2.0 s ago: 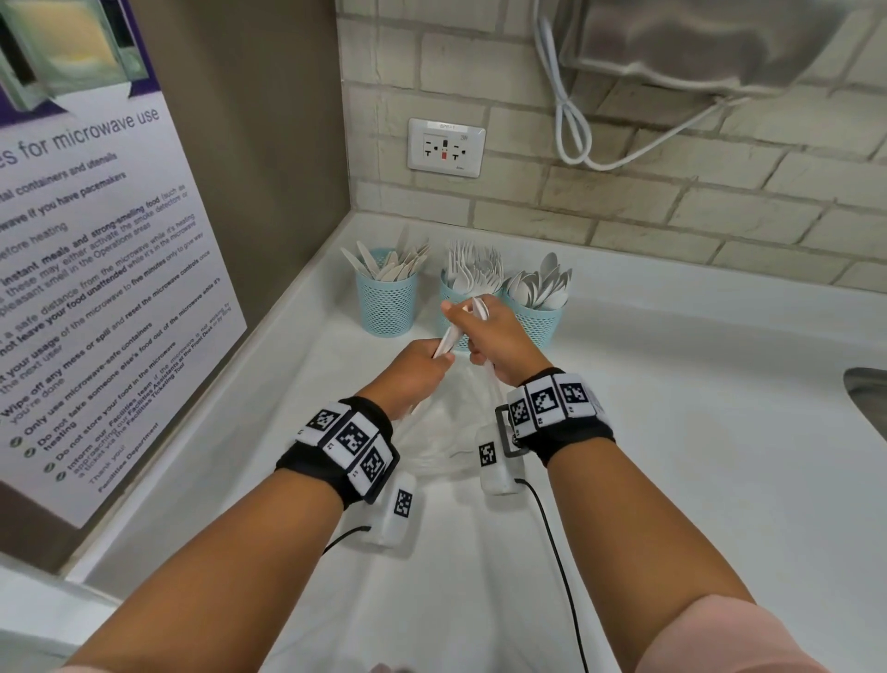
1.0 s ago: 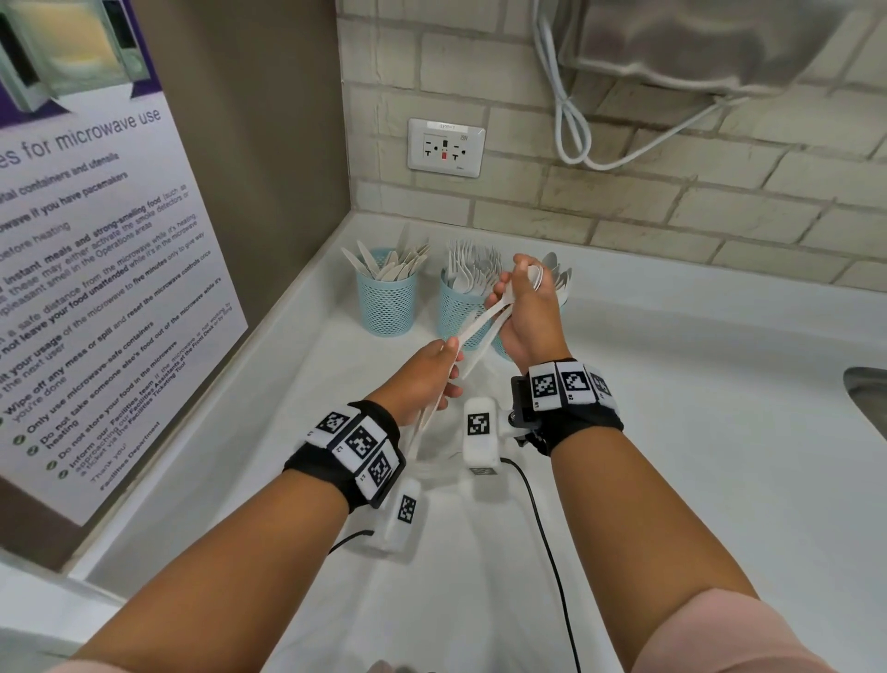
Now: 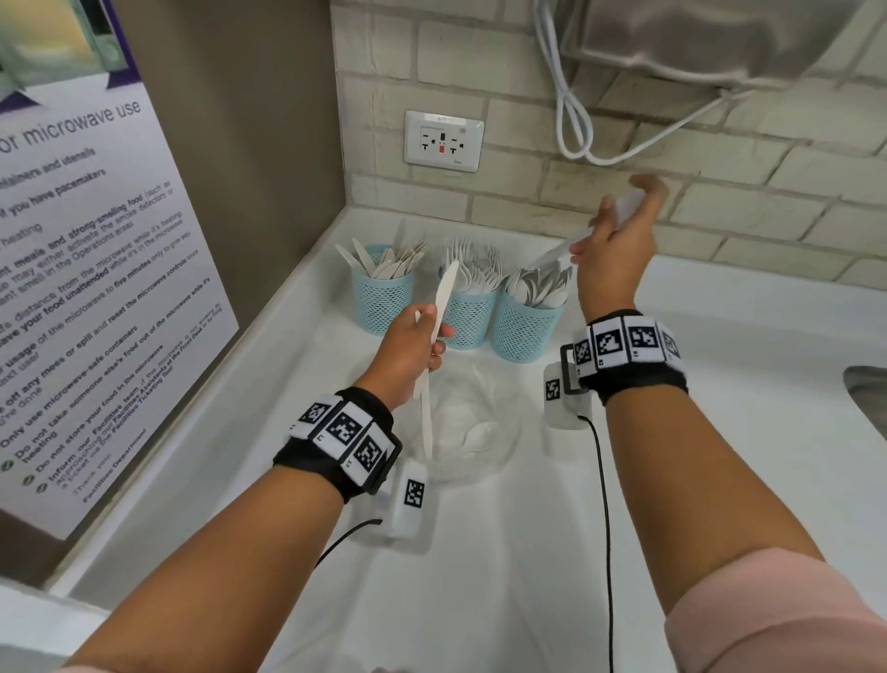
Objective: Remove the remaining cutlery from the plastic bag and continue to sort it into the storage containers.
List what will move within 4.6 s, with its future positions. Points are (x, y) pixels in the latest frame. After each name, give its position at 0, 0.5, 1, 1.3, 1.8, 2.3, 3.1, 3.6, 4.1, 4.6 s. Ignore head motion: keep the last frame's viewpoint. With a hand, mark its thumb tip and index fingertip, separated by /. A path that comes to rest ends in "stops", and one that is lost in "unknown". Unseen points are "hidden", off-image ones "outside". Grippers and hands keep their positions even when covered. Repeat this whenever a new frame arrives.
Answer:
clear plastic bag: (464, 423) (464, 423) (464, 423) (464, 423) (464, 423) (464, 423) (464, 423) (390, 396) (394, 401) (413, 397)
pair of white plastic knives: (432, 347) (427, 344) (435, 346) (427, 356) (424, 362) (436, 336) (451, 200) (393, 245) hidden hidden
white plastic spoon: (478, 437) (478, 437) (478, 437) (478, 437) (478, 437) (478, 437) (478, 437) (478, 437) (478, 437) (453, 411)
left hand: (430, 304)/(443, 308) (433, 300)/(444, 308) (435, 296)/(463, 308) (398, 279)/(457, 302) (396, 275)/(448, 291) (430, 314)/(456, 322) (394, 394)/(383, 352) (345, 363)/(377, 361) (360, 365)/(383, 361) (426, 421)/(419, 407)
right hand: (617, 202)/(631, 185) (534, 253)/(533, 255) (454, 251)/(456, 239) (439, 288)/(435, 273) (422, 319)/(420, 298) (448, 298)/(455, 277) (494, 167)/(499, 144) (413, 208)/(399, 201) (400, 232)/(382, 230) (456, 391)/(450, 373)

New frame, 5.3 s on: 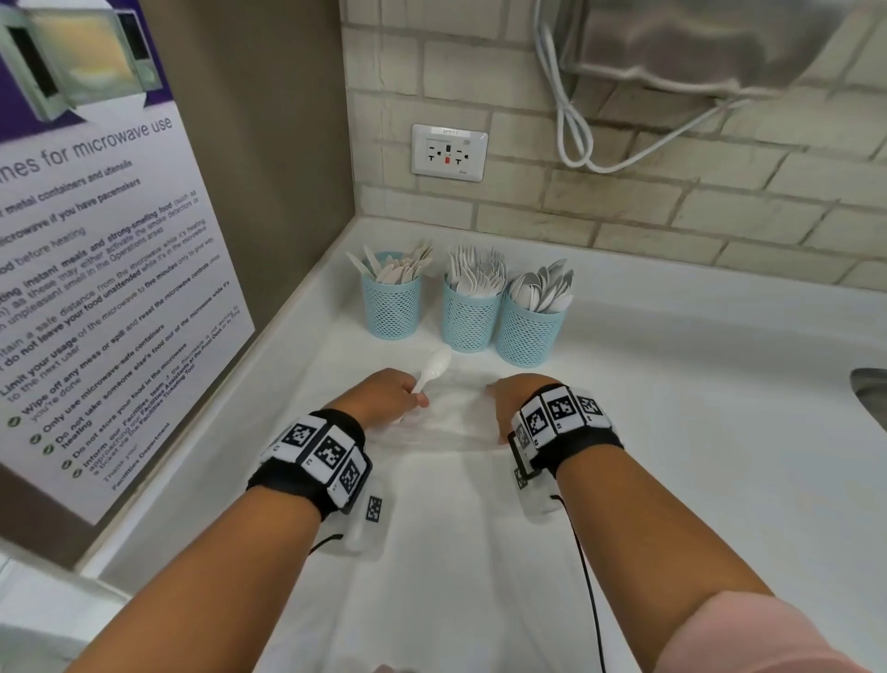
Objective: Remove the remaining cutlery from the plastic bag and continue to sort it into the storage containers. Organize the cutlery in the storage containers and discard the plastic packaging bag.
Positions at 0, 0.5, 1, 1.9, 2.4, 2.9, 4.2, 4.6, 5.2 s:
clear plastic bag: (450, 416) (390, 374) stops
white plastic spoon: (427, 375) (445, 366) (551, 249) hidden hidden hidden hidden hidden hidden
bunch of white plastic knives: (392, 266) (392, 266) (392, 266) (392, 266) (395, 276) (375, 268) (369, 275) (381, 274) (381, 277)
left hand: (423, 398)/(423, 404) (449, 369)/(458, 381) (425, 303)/(415, 293) (424, 303)/(352, 270) (422, 311)/(373, 289) (400, 327)/(369, 287) (409, 331)/(374, 289) stops
right hand: (503, 437)/(493, 402) (452, 349)/(464, 314) (589, 215)/(592, 211) (537, 262)/(533, 260) (419, 278)/(426, 274) (338, 280)/(403, 226) (340, 275)/(367, 235) (356, 249)/(385, 226) (366, 250)/(381, 245)

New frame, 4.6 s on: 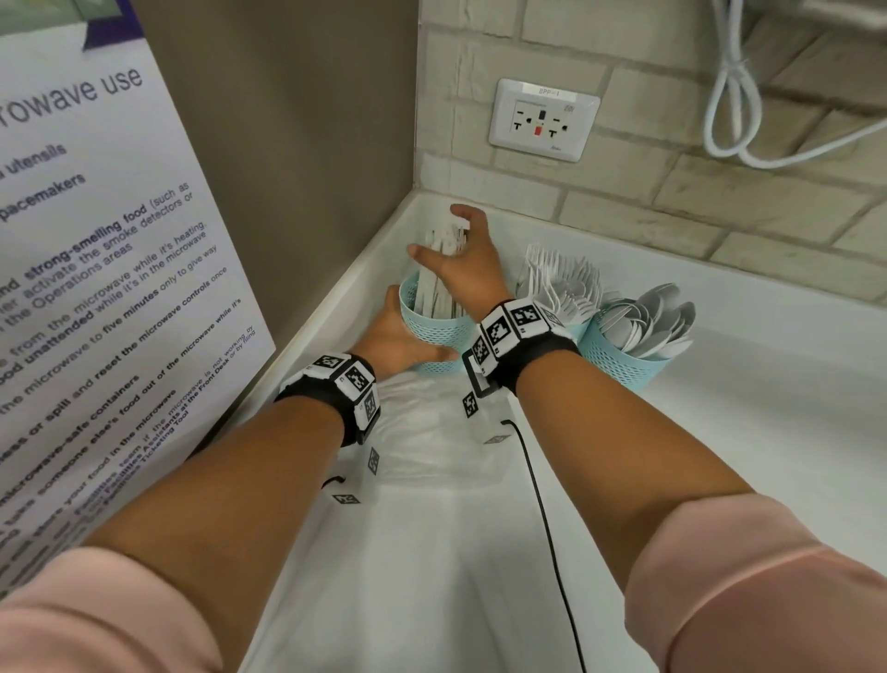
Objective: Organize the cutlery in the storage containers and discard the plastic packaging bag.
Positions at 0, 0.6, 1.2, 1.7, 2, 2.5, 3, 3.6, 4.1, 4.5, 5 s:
teal mesh fork cup: (568, 329) (568, 329) (568, 329) (568, 329) (568, 329) (568, 329) (568, 329) (550, 369) (550, 372) (538, 370) (535, 369)
bunch of white plastic forks: (561, 284) (561, 284) (561, 284) (561, 284) (561, 284) (561, 284) (561, 284) (543, 277) (533, 287) (524, 293) (523, 293)
left hand: (462, 354)/(422, 287) (462, 355)/(421, 289) (463, 353)/(422, 289) (464, 353)/(423, 288) (462, 354)/(422, 286) (461, 355)/(420, 289) (459, 350)/(430, 298) (547, 349)/(507, 319) (554, 352)/(516, 285) (560, 359)/(502, 294) (555, 362)/(502, 300)
right hand: (410, 245)/(448, 215) (423, 246)/(440, 238) (402, 257)/(458, 202) (404, 249)/(454, 206) (395, 264)/(453, 205) (405, 243)/(453, 205) (497, 241)/(521, 213) (512, 283)/(556, 231) (522, 280)/(535, 244) (496, 285)/(528, 239) (492, 287)/(514, 250)

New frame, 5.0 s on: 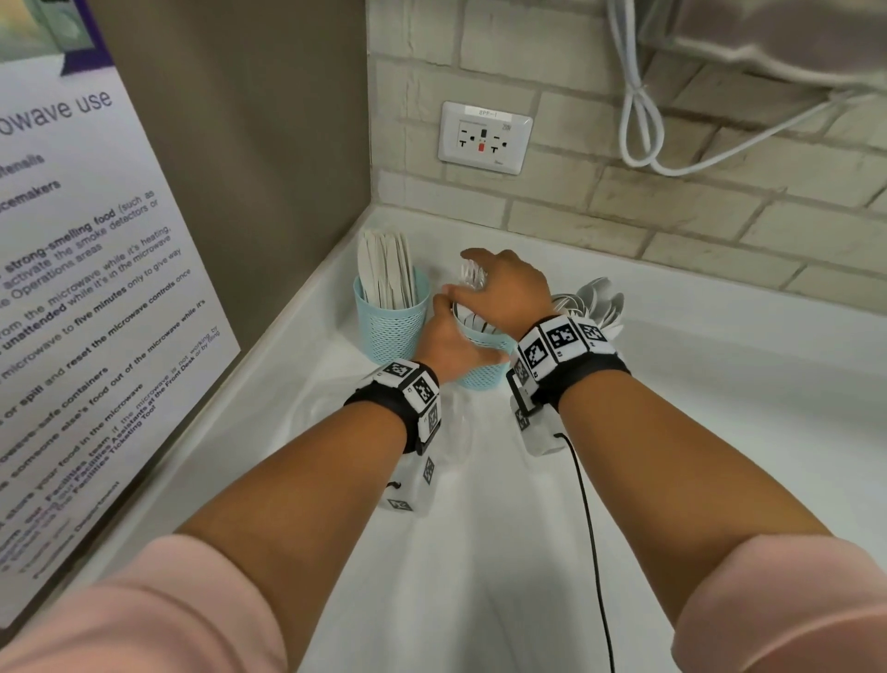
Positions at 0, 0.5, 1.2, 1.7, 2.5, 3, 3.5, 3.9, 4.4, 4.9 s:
bunch of white plastic spoons: (589, 307) (589, 307) (589, 307) (589, 307) (589, 307) (589, 307) (589, 307) (589, 307) (589, 304) (574, 294)
left hand: (507, 353)/(457, 301) (504, 353)/(456, 299) (505, 354)/(453, 298) (503, 354)/(458, 308) (497, 353)/(458, 307) (499, 355)/(458, 307) (489, 354)/(451, 321) (548, 380)/(519, 368) (591, 369)/(533, 309) (587, 367)/(537, 314)
right hand: (444, 287)/(464, 253) (443, 288)/(463, 272) (442, 281)/(464, 252) (455, 260)/(474, 226) (451, 273)/(469, 271) (464, 264)/(467, 246) (588, 210)/(594, 207) (602, 268)/(617, 260) (557, 306)/(605, 264) (547, 284)/(560, 263)

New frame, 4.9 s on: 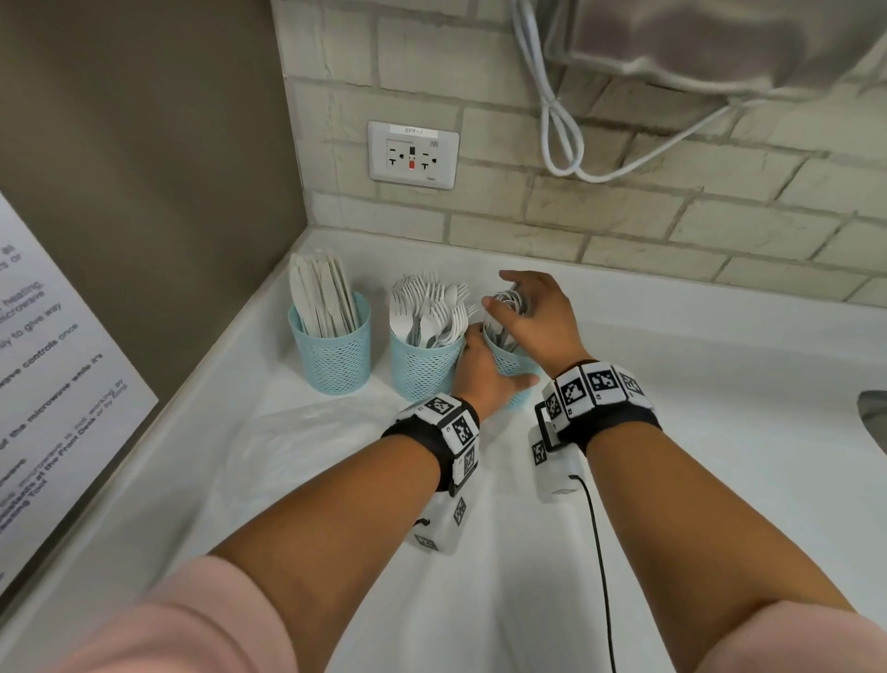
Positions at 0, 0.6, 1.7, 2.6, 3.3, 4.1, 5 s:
teal mesh spoon cup: (511, 365) (511, 361) (500, 346) (516, 370) stops
bunch of white plastic spoons: (509, 308) (509, 316) (521, 311) (523, 326) (508, 311) (505, 314) (514, 315)
left hand: (535, 376)/(484, 326) (529, 376)/(493, 339) (495, 372)/(485, 330) (534, 380)/(484, 329) stops
right hand: (486, 298)/(499, 276) (506, 286)/(496, 281) (494, 230)/(502, 249) (533, 281)/(531, 283) (489, 302)/(497, 284) (487, 295)/(496, 282) (512, 284)/(518, 293)

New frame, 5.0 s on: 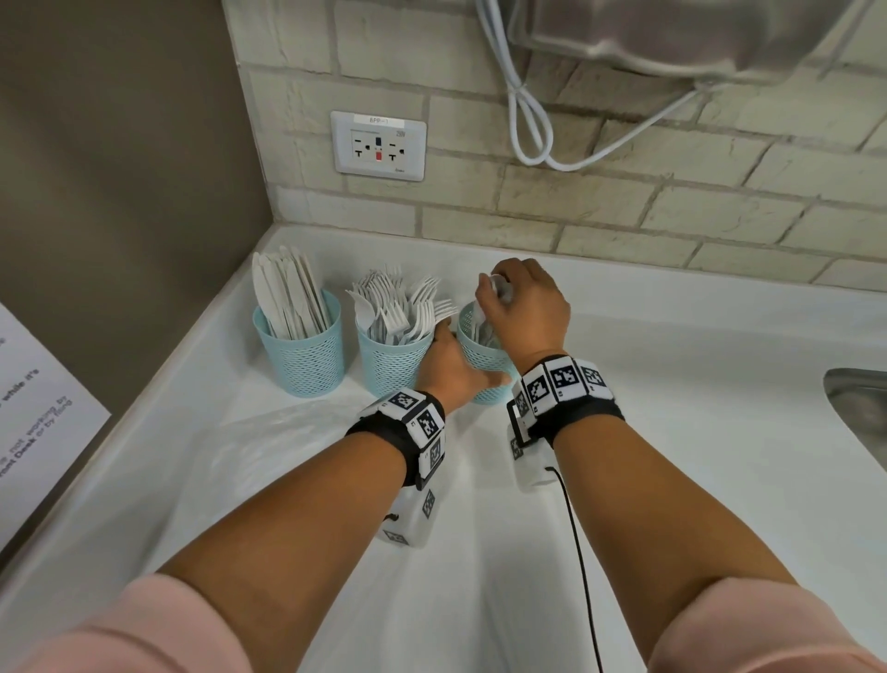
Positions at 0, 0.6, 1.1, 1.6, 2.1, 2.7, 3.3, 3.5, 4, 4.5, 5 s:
clear plastic bag: (274, 452) (274, 452) (274, 452) (326, 507) (395, 460) (410, 456) (434, 467) (436, 466) hidden hidden hidden
teal mesh spoon cup: (486, 365) (496, 382) stops
left hand: (508, 376)/(453, 323) (462, 367)/(445, 384) (290, 390)/(213, 400) (323, 369)/(289, 391) (385, 346)/(389, 366) (415, 362)/(390, 397) (451, 352)/(457, 400) (444, 349)/(440, 375) (430, 332)/(433, 403) (410, 321)/(396, 332) (439, 298)/(465, 328)
right hand: (485, 276)/(492, 286) (499, 253)/(490, 268) (353, 388)/(379, 415) (359, 378)/(341, 426) (437, 378)/(429, 414) (437, 361)/(412, 393) (463, 339)/(413, 382) (454, 331)/(397, 368) (456, 322)/(418, 349) (405, 324)/(382, 340) (470, 299)/(417, 325)

